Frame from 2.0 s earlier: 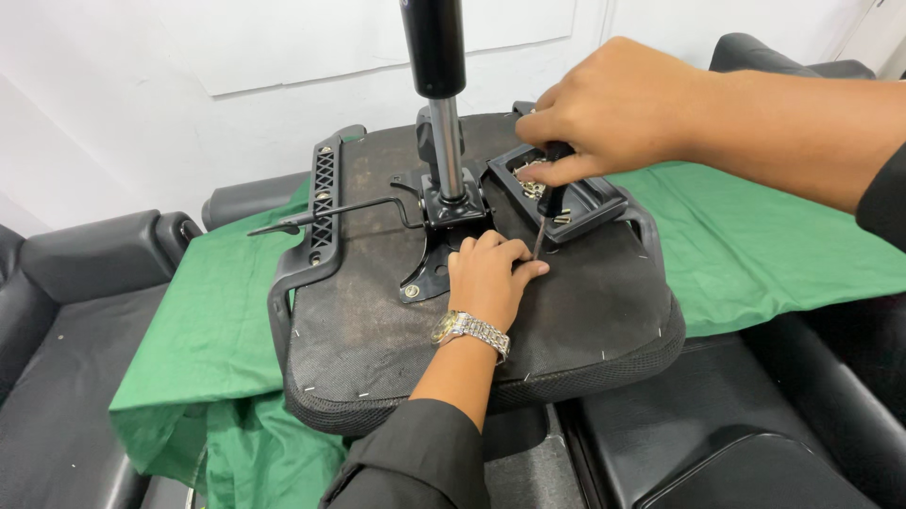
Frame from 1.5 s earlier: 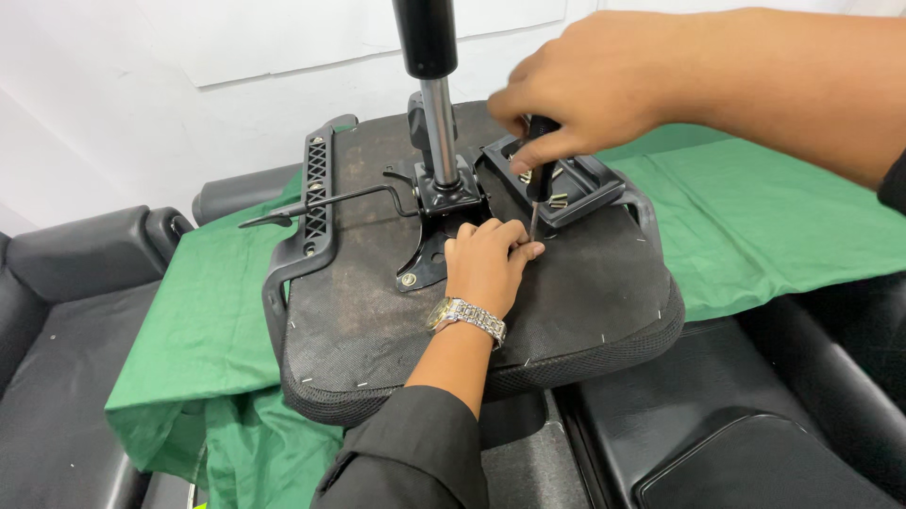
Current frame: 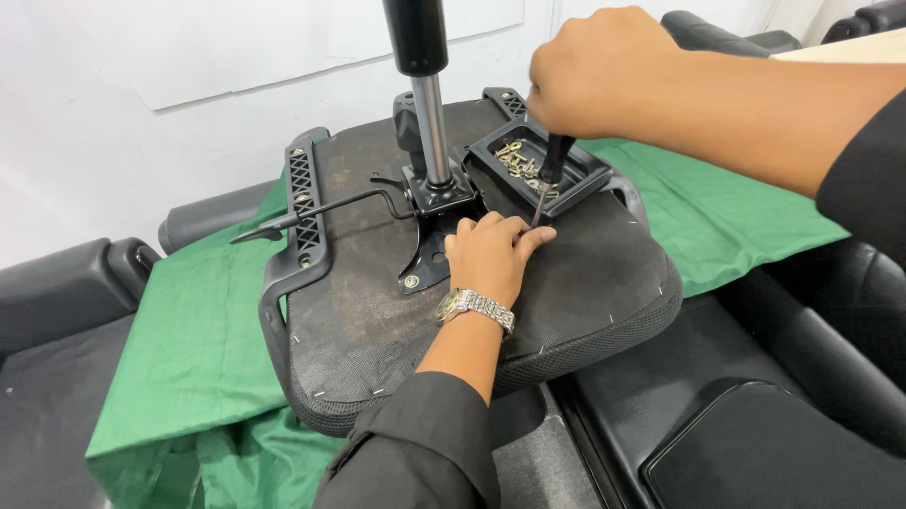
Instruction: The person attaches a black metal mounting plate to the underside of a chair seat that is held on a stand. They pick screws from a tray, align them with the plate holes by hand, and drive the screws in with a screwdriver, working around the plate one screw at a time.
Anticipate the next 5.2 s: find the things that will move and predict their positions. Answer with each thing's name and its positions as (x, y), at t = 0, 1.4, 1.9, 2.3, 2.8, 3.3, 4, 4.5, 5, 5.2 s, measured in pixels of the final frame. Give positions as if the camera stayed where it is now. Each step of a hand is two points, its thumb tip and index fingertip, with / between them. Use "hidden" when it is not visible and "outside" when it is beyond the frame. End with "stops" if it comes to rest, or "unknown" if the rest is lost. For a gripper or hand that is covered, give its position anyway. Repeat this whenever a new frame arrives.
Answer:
right hand: (551, 102)/(573, 94) (536, 127)/(562, 98) (537, 114)/(575, 96) (552, 100)/(576, 97) (537, 141)/(552, 112) (523, 135)/(546, 108) (542, 108)/(584, 95) (540, 104)/(570, 95) (550, 100)/(577, 99) (517, 133)/(544, 105)

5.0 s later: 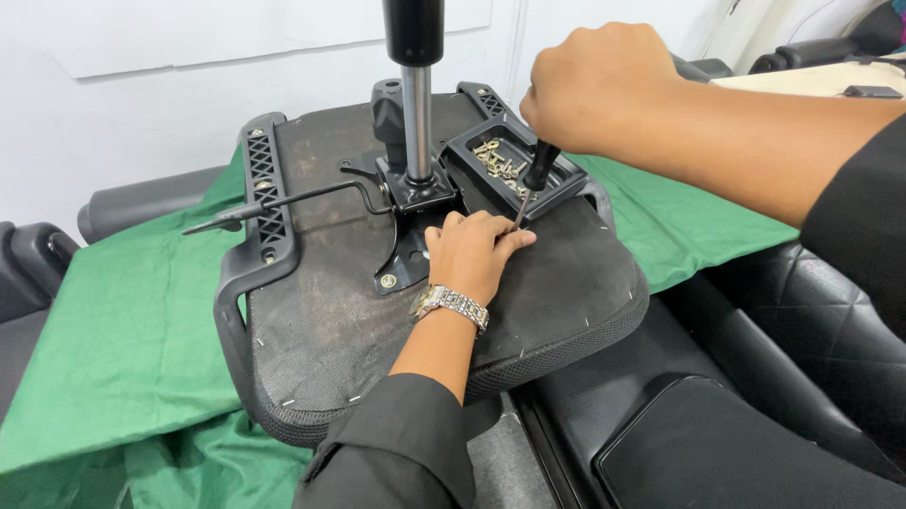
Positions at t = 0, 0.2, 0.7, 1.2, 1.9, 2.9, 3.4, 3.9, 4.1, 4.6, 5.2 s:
black-handled screwdriver: (538, 171) (521, 171) (530, 167) (521, 172) (533, 178) (529, 176) (506, 173) (525, 173) (524, 170) (534, 172) (532, 173)
right hand: (538, 103)/(563, 104) (506, 132)/(532, 107) (522, 123)/(545, 101) (503, 124)/(536, 109) (522, 137)/(534, 123) (516, 146)/(530, 122) (475, 149)/(496, 117) (515, 154)/(533, 113) (512, 122)/(541, 106) (512, 113)/(541, 108) (527, 108)/(557, 100)

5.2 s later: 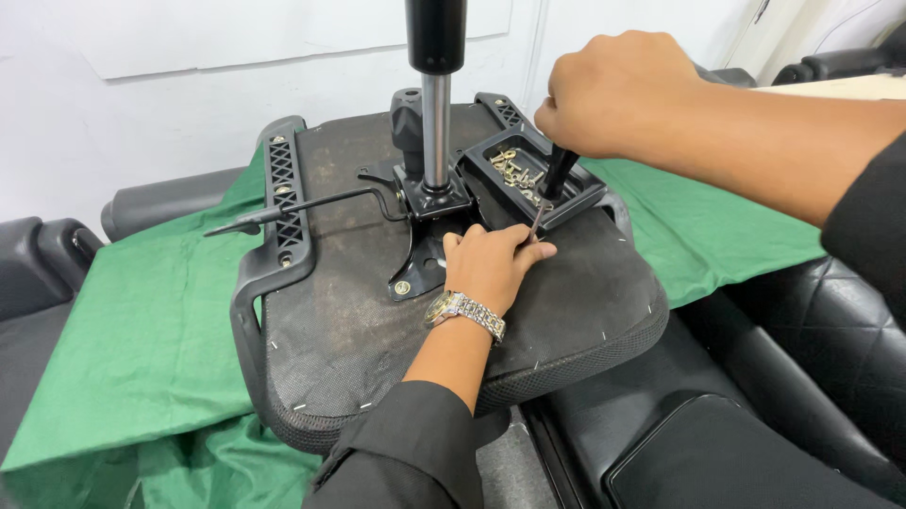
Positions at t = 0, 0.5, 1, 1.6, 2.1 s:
right hand: (547, 115)/(578, 107) (555, 114)/(579, 113) (557, 121)/(586, 115) (547, 117)/(571, 109) (534, 108)/(558, 107)

